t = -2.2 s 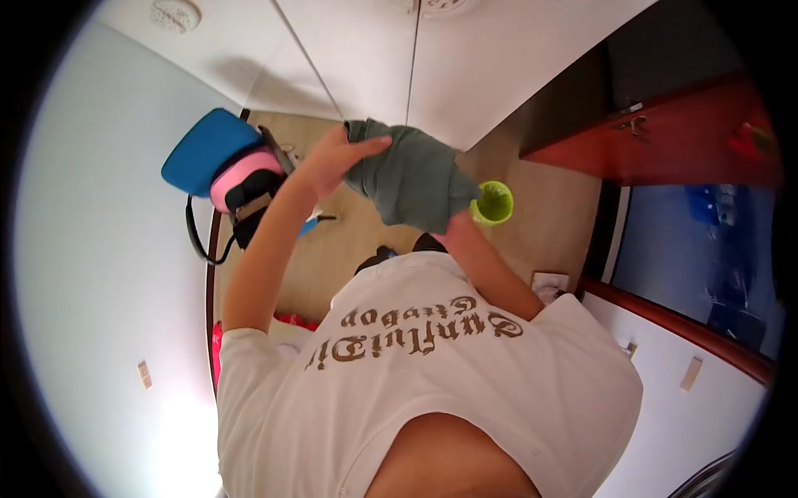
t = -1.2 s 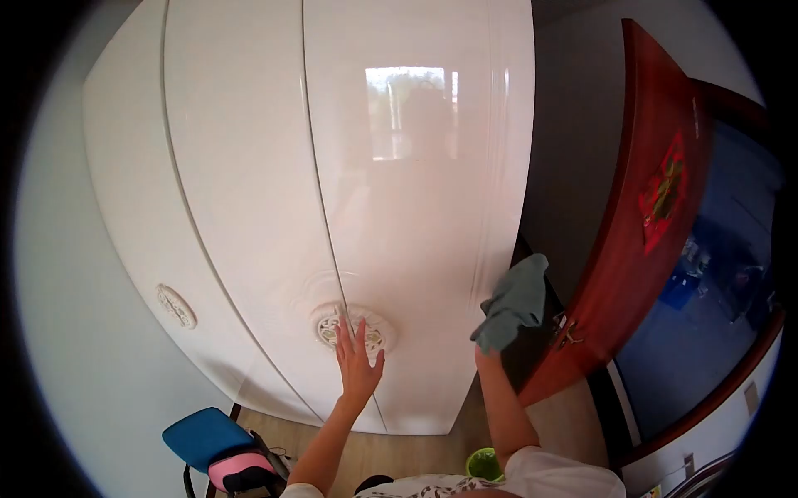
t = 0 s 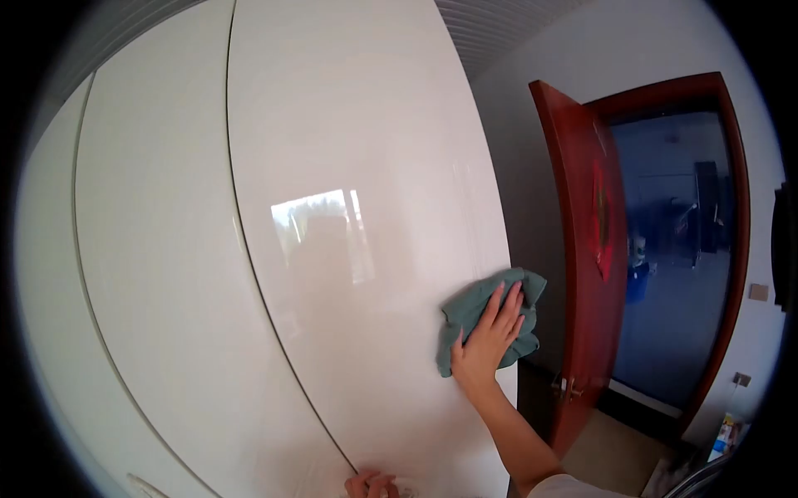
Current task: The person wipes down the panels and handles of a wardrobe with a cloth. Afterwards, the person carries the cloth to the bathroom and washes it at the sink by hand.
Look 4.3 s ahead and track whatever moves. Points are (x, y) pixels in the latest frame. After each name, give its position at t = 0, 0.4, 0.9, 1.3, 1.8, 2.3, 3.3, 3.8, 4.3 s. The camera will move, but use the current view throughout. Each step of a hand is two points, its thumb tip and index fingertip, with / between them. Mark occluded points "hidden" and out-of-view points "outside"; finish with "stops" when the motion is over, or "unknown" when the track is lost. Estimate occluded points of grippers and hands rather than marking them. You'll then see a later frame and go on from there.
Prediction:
gray-green cloth: (489, 319) (461, 162) (413, 4) outside outside outside (120, 40) (93, 152) (195, 451)
left hand: (395, 483)/(388, 471) (391, 420)/(373, 402) (357, 414)/(351, 398) (346, 413)/(341, 398) (327, 416)/(319, 400) (265, 433)/(255, 417) (216, 475)/(191, 443) (181, 459)/(155, 430) (189, 494)/(175, 477)
right hand: (459, 317)/(505, 280) (430, 159)/(470, 121) outside outside outside outside (87, 60)/(111, 18) (69, 171)/(80, 117) (187, 466)/(160, 442)

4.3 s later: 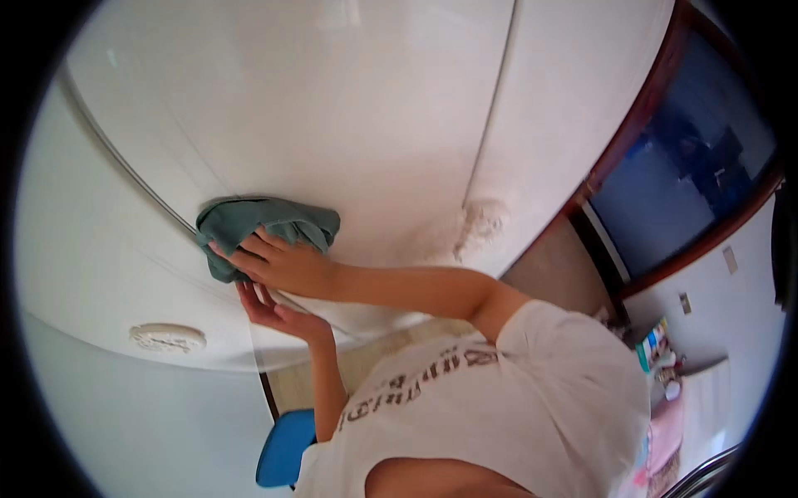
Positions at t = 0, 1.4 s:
gray-green cloth: (264, 232) (469, 179)
left hand: (273, 305)/(240, 290) (476, 232)/(457, 212)
right hand: (253, 263)/(216, 247) (451, 210)/(451, 177)

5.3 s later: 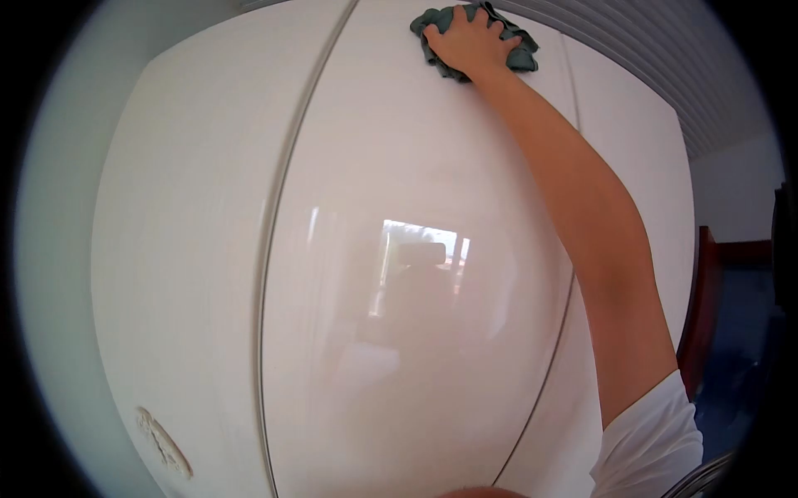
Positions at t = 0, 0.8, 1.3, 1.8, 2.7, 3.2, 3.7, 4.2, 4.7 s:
gray-green cloth: hidden hidden (356, 417) (383, 487) (521, 488) outside (557, 424) (567, 132) (500, 96)

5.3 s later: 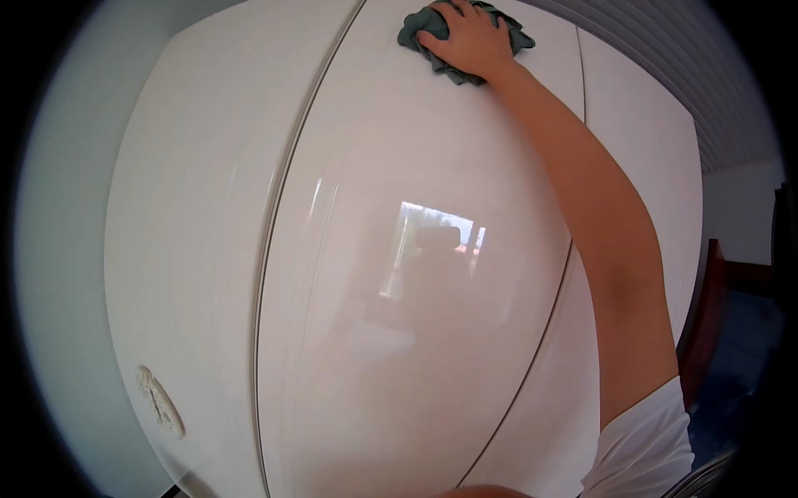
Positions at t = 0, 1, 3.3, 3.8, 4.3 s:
gray-green cloth: (464, 37) (521, 321) hidden (540, 85) (542, 208)
left hand: outside/(445, 496) outside unknown
right hand: (420, 40)/(436, 8) (474, 332)/(497, 280) unknown

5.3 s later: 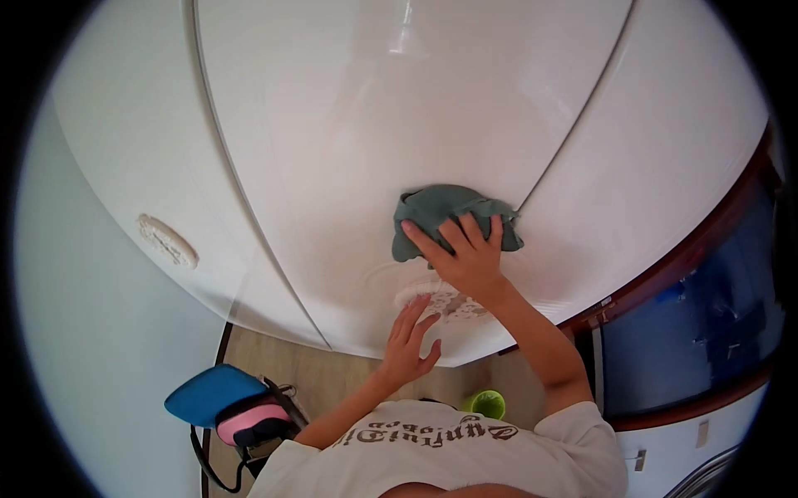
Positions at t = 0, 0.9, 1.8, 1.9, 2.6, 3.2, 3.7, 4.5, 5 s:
gray-green cloth: (451, 220) (428, 249) (305, 236) (299, 236) (317, 283) (426, 345) (512, 416) (543, 348) (530, 303)
glossy white wardrobe door: (387, 112) (387, 112) (387, 112) (387, 112) (387, 112) (387, 112) (387, 112) (365, 203) (361, 184)
left hand: (435, 339)/(436, 315) (423, 350)/(428, 319) (416, 349)/(422, 323) (418, 350)/(424, 327) (408, 369)/(412, 361) (401, 381)/(407, 375) (410, 343)/(419, 327) (421, 297)/(411, 283) (418, 299)/(407, 285)
right hand: (428, 242)/(406, 227) (424, 277)/(398, 276) (328, 250)/(290, 258) (323, 253)/(285, 260) (329, 296)/(309, 297) (422, 359)/(409, 354) (519, 408)/(517, 401) (548, 347)/(559, 334) (527, 303)/(536, 277)

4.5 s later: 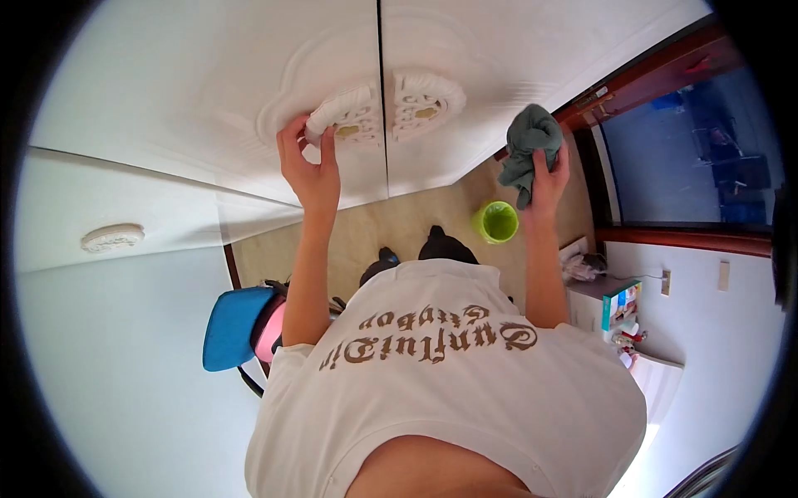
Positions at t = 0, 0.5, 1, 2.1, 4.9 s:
gray-green cloth: (529, 149) (469, 83) (430, 87) (403, 138) hidden
glossy white wardrobe door: (199, 68) (186, 52) (159, 12) (82, 66) hidden
left hand: (330, 128)/(310, 117) (330, 132)/(308, 121) (327, 145)/(308, 133) (312, 187)/(311, 181) (331, 182)/(309, 169)
right hand: (535, 148)/(545, 130) (468, 84)/(464, 41) (428, 98)/(426, 49) (388, 172)/(400, 110) unknown

